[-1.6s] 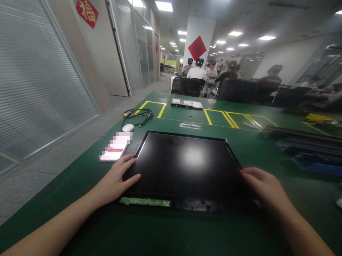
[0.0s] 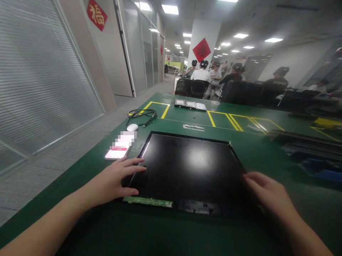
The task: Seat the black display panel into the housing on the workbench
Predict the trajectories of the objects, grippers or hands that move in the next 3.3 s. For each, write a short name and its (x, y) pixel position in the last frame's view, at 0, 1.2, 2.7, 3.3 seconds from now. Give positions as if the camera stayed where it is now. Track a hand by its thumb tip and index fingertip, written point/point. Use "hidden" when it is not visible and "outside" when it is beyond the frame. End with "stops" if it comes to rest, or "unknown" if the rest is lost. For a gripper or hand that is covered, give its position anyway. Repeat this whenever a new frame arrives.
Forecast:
left hand: (135, 190)/(147, 170) (134, 189)/(146, 180) (141, 178)/(144, 167) (138, 165)/(139, 163)

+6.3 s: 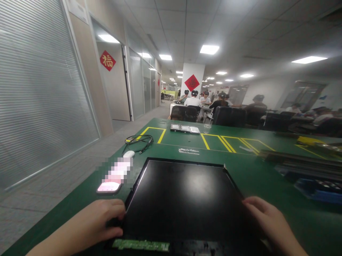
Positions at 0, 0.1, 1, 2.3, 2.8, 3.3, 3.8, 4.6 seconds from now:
black display panel: (185, 195) (185, 195) (185, 195) (185, 191) (184, 193) (184, 193) (183, 192) (184, 185)
right hand: (246, 203)/(244, 205) (245, 202)/(243, 202) (246, 203)/(242, 203) (247, 206)/(242, 203) (247, 206)/(243, 202) (247, 206)/(242, 202) (246, 205)/(242, 202) (245, 197)/(242, 196)

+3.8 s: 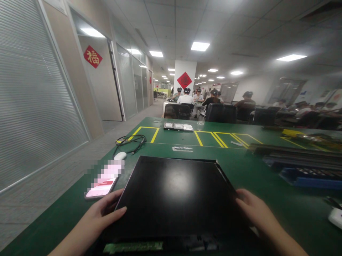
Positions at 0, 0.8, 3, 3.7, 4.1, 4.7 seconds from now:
black display panel: (176, 191) (176, 183) hidden (260, 185) (256, 184) (254, 182)
left hand: (125, 203)/(129, 189) (118, 205)/(123, 181) (127, 218)/(138, 202) stops
right hand: (237, 197)/(233, 194) (236, 190)/(233, 188) unknown

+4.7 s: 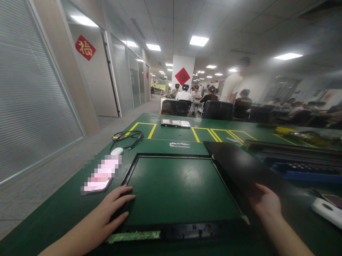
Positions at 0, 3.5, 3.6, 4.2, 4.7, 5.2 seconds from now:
black display panel: (247, 176) (166, 179) (168, 180) (172, 183) stops
left hand: (124, 210)/(135, 197) (108, 184)/(116, 171) (109, 185)/(117, 172) (115, 190)/(120, 175) (119, 191)/(123, 176) (122, 192)/(127, 178)
right hand: (254, 185)/(258, 182) (232, 184)/(230, 174) (231, 185)/(230, 172) (233, 184)/(230, 174) (233, 184)/(230, 175) (231, 184)/(228, 177)

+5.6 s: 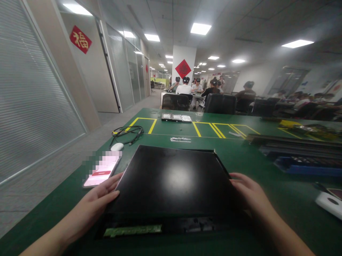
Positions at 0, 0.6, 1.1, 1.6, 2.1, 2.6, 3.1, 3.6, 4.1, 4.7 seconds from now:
right hand: (233, 181)/(228, 175) (231, 184)/(227, 180) stops

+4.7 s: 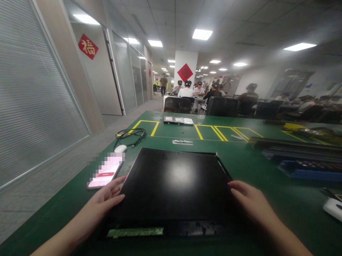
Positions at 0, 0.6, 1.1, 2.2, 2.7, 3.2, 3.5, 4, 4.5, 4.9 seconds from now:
left hand: (126, 189)/(129, 175) (126, 189)/(129, 174) (124, 191)/(127, 177) (123, 196)/(128, 181) (124, 196)/(129, 181) (124, 195)/(129, 182) (125, 194)/(130, 181) (127, 204)/(132, 185) (126, 212)/(135, 193) (125, 219)/(138, 199)
right hand: (232, 188)/(228, 185) (233, 184)/(232, 176) (233, 184)/(231, 178) (233, 186)/(230, 182) (233, 186)/(230, 183) (233, 187)/(229, 184) stops

